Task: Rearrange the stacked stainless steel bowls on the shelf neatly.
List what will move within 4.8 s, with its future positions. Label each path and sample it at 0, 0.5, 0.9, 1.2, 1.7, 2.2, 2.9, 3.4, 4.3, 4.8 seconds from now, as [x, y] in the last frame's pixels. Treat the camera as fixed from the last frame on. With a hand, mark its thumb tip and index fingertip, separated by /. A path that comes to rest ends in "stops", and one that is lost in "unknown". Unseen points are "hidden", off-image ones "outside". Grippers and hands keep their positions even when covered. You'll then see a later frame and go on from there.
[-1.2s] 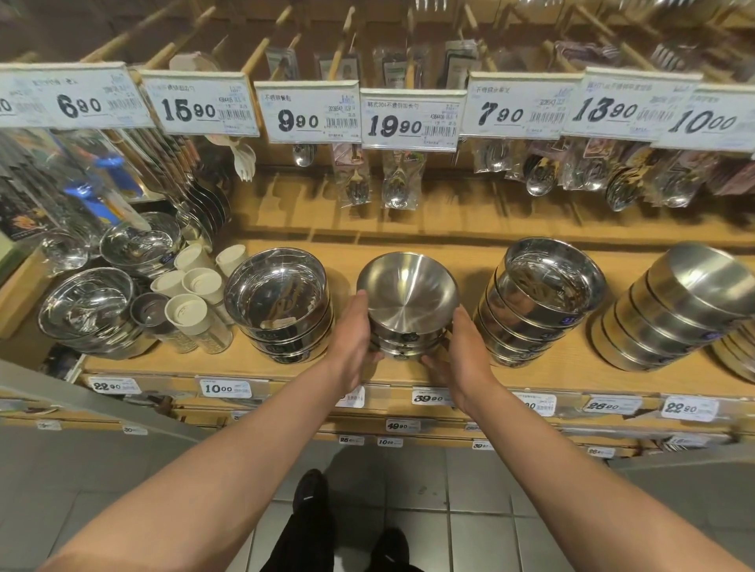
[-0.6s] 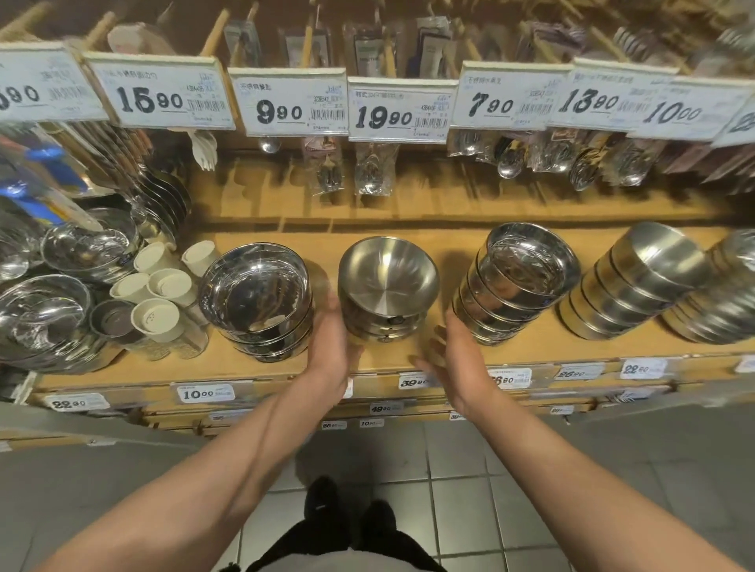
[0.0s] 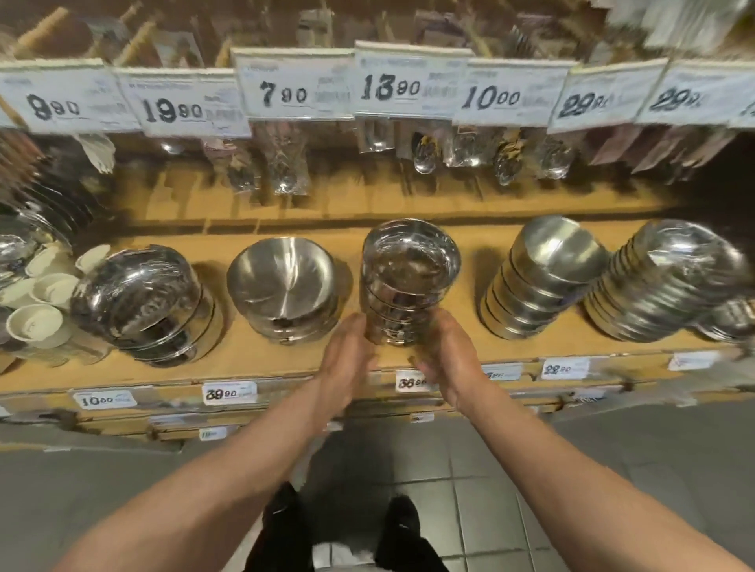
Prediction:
stack of small brushed steel bowls: [541, 276] [541, 276] [541, 276] [541, 276] [541, 276] [541, 276] [541, 276] [541, 276] [524, 263] [526, 270]
stack of thin-rimmed steel bowls: [662, 281] [662, 281] [662, 281] [662, 281] [662, 281] [662, 281] [634, 258] stops
left hand: [368, 317]/[384, 325] [377, 301]/[393, 303] [364, 317]/[382, 317] [389, 363]/[401, 370] [482, 367]/[483, 369] [616, 314]/[603, 317] [615, 273]/[628, 273] [525, 356]/[532, 348] [487, 291]/[504, 288] [470, 334]/[479, 332]
right hand: [431, 311]/[414, 316] [436, 300]/[418, 295] [451, 313]/[441, 307] [517, 355]/[501, 357] [613, 371]/[592, 369] [710, 320]/[679, 317] [685, 265]/[677, 259] [601, 305]/[582, 306] [552, 287]/[530, 284] [530, 334]/[520, 336]

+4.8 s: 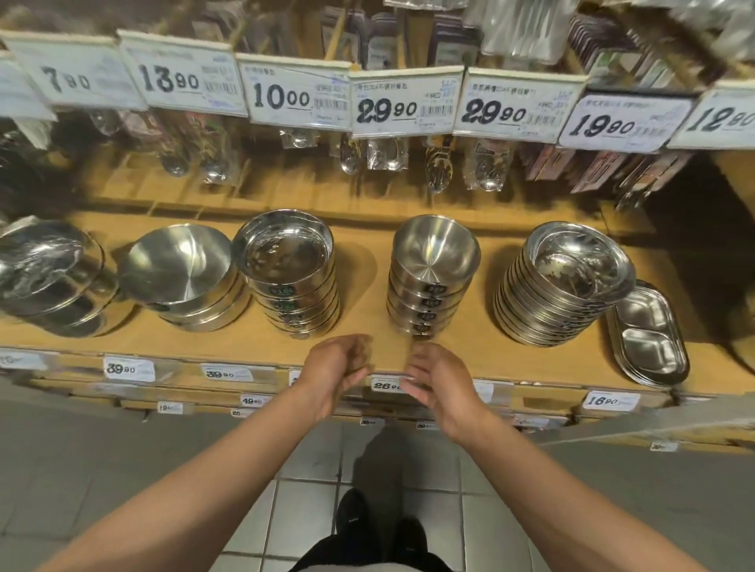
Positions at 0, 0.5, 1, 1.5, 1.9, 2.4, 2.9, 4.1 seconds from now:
tall stack of shiny steel bowls: [289, 271] [290, 272] [303, 262] stops
stack of wide shiny steel bowls: [57, 278] [57, 278] [57, 278] [57, 278] [57, 278] [57, 278] [58, 267] [28, 256]
left hand: [357, 341]/[371, 341] [262, 302]/[281, 300] [263, 294]/[279, 290] [166, 336]/[181, 335] [128, 282]/[150, 281] [78, 343]/[98, 341] outside/[19, 276] outside/[8, 325]
right hand: [420, 349]/[408, 349] [342, 304]/[343, 296] [335, 290]/[316, 282] [260, 334]/[251, 333] [225, 273]/[222, 269] [158, 322]/[156, 324] [98, 278]/[95, 276] [97, 303]/[86, 312]

